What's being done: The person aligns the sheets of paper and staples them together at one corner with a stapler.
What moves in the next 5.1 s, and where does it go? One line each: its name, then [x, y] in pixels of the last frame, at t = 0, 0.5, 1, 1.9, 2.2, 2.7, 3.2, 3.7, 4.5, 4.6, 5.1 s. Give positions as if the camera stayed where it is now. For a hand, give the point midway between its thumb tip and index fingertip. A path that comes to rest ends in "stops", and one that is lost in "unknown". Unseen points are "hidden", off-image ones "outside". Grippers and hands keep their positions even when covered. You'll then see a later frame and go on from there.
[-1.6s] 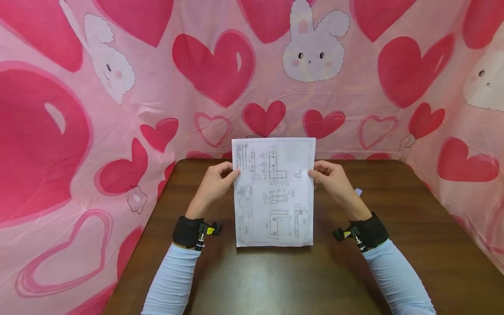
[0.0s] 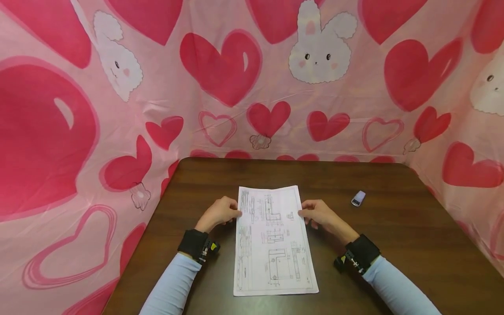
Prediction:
small lavender stapler: [358, 199] [358, 199] [358, 199] hidden hidden [358, 198] [358, 198] [358, 197] [357, 197] [356, 196] [338, 192]
left hand: [236, 216] [237, 222] [234, 219] [233, 191] [231, 189] [237, 190] [242, 193] [248, 197] [252, 197] [251, 197] [246, 193]
right hand: [295, 213] [295, 220] [299, 222] [332, 204] [342, 199] [355, 197] [359, 197] [358, 199] [358, 199] [356, 198] [339, 194]

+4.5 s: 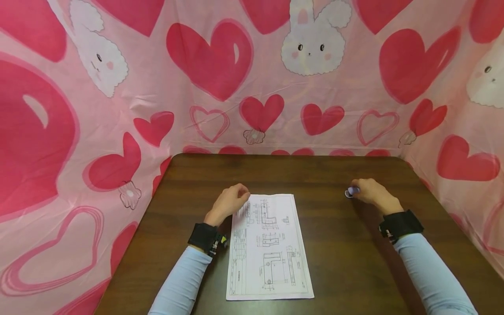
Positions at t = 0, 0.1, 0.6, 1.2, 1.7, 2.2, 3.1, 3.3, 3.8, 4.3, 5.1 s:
small lavender stapler: [352, 192] [351, 191] [332, 187] [309, 193] stops
left hand: [245, 194] [245, 194] [239, 190] [238, 193] [236, 195] [227, 196] [235, 193] [234, 196] [234, 199] [236, 197] [237, 194]
right hand: [353, 194] [351, 192] [333, 189] [309, 196] [301, 198] [293, 203] [295, 214] [296, 215] [295, 215] [295, 216] [293, 199]

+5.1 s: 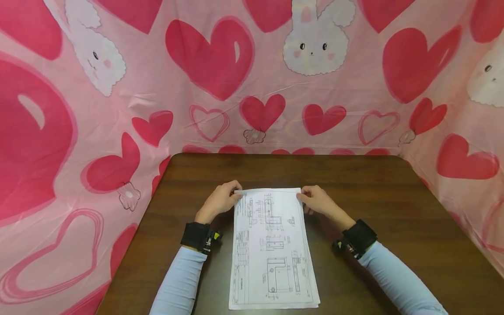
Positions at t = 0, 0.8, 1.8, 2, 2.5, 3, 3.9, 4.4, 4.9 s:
stack of white printed sheets: [272, 244] [277, 253] [280, 250] [281, 248] [279, 245] stops
left hand: [238, 195] [241, 204] [244, 200] [245, 199] [245, 195] [242, 194] [292, 188] [300, 191] [299, 196]
right hand: [295, 199] [299, 208] [300, 209] [299, 209] [300, 209] [304, 201] [306, 194] stops

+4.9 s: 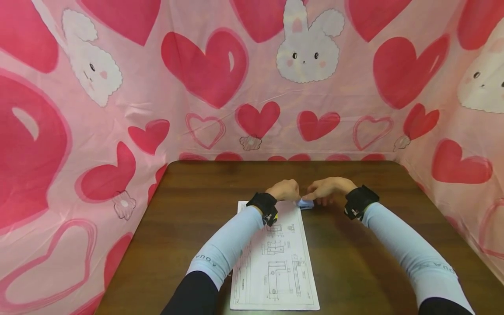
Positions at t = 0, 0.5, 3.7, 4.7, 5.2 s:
right hand: [303, 198] [304, 202] [307, 207] stops

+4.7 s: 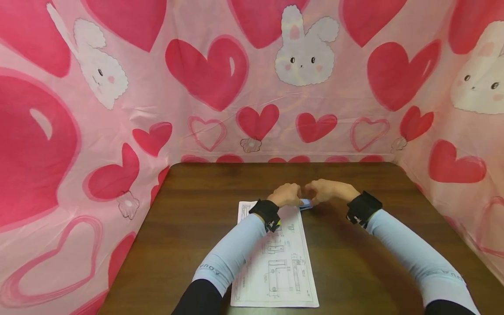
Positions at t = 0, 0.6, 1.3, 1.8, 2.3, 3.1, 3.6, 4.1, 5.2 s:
small lavender stapler: [305, 204] [309, 198] [322, 203] [318, 204] [313, 204] stops
left hand: [299, 204] [302, 202] [313, 205] [298, 198] [285, 206] [261, 207] [260, 207] [251, 207] [239, 185]
right hand: [307, 203] [308, 204] [319, 206] [317, 202] [304, 201] [282, 208] [283, 209] [283, 206] [275, 195]

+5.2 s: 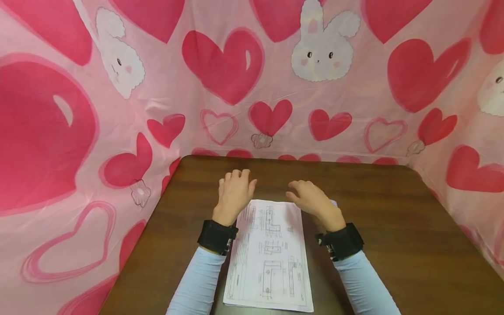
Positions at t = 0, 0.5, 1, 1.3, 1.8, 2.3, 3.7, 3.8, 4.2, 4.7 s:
left hand: [248, 180] [258, 192] [258, 200] unknown
right hand: [285, 193] [289, 196] [283, 209] [284, 212] [287, 211] [288, 214] [289, 218] [289, 218] [287, 214] [286, 214]

